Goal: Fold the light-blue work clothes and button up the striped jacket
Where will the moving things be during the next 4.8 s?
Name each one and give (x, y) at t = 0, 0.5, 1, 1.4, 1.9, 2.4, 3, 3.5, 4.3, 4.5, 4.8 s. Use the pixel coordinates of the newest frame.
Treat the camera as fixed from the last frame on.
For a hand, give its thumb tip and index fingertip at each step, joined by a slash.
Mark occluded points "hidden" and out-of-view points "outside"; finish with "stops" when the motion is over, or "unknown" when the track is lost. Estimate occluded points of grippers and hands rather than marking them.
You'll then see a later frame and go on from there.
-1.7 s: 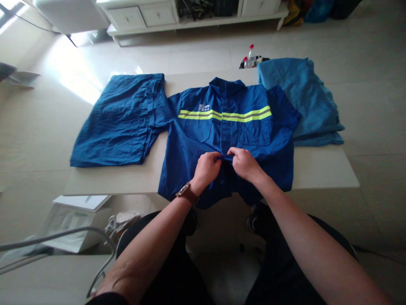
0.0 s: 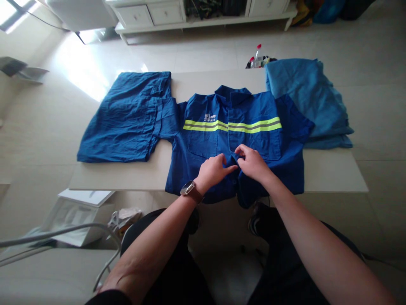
dark blue jacket with yellow reflective stripes: (235, 146) (235, 147) (234, 152) (235, 156) (234, 157) (234, 159) (235, 160) (238, 161) (232, 165) stops
left hand: (236, 167)/(226, 166) (231, 171)/(231, 153) (231, 184)/(232, 166) (230, 168)/(225, 162) (228, 160)/(229, 159) (229, 159)/(233, 160) (232, 161)/(234, 165) (232, 165)/(235, 168) (222, 182)/(219, 185) (230, 169)/(219, 174) (226, 156)/(219, 154)
right hand: (241, 160)/(233, 155) (241, 152)/(238, 150) (253, 154)/(241, 144) (242, 159)/(237, 157) (235, 156)/(234, 156) (236, 153)/(238, 154) (238, 155)/(241, 157) (242, 151)/(243, 154) (236, 158)/(232, 155) (240, 155)/(240, 158) (238, 154)/(250, 159)

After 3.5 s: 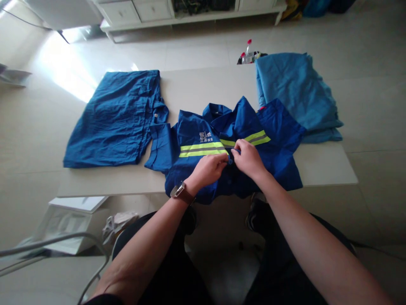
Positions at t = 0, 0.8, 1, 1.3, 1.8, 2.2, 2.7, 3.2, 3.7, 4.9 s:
dark blue jacket with yellow reflective stripes: (230, 159) (225, 164) (226, 165) (227, 164) (225, 165) (227, 165) (227, 167) (226, 166) (230, 167) (236, 168)
left hand: (224, 164)/(227, 167) (215, 182)/(213, 185) (222, 168)/(212, 174) (218, 155)/(211, 153) (213, 156)/(216, 158) (216, 157)/(220, 160) (219, 159)/(223, 163) (215, 156)/(219, 158) (223, 163)/(226, 167) (181, 155)/(183, 149)
right hand: (234, 149)/(235, 152) (228, 157)/(224, 153) (231, 154)/(232, 157) (229, 153)/(241, 157) (225, 154)/(223, 149) (227, 151)/(224, 150) (227, 152)/(225, 152) (224, 153)/(223, 154) (230, 145)/(230, 147) (308, 143)/(322, 141)

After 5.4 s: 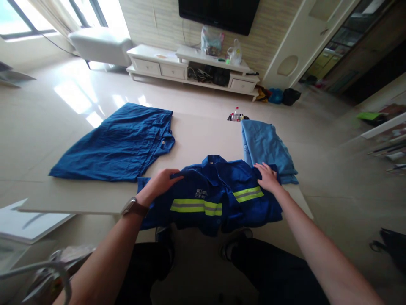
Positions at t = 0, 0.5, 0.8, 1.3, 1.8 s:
dark blue jacket with yellow reflective stripes: (223, 200) (216, 205) (214, 173) (214, 170) (214, 170)
left hand: (184, 177)/(181, 179) (162, 174)/(161, 172) (152, 109)/(143, 109) (189, 178)/(185, 167) outside
right hand: (259, 179)/(254, 167) (267, 174)/(264, 172) (277, 128)/(283, 129) (246, 178)/(244, 172) (311, 303)/(306, 274)

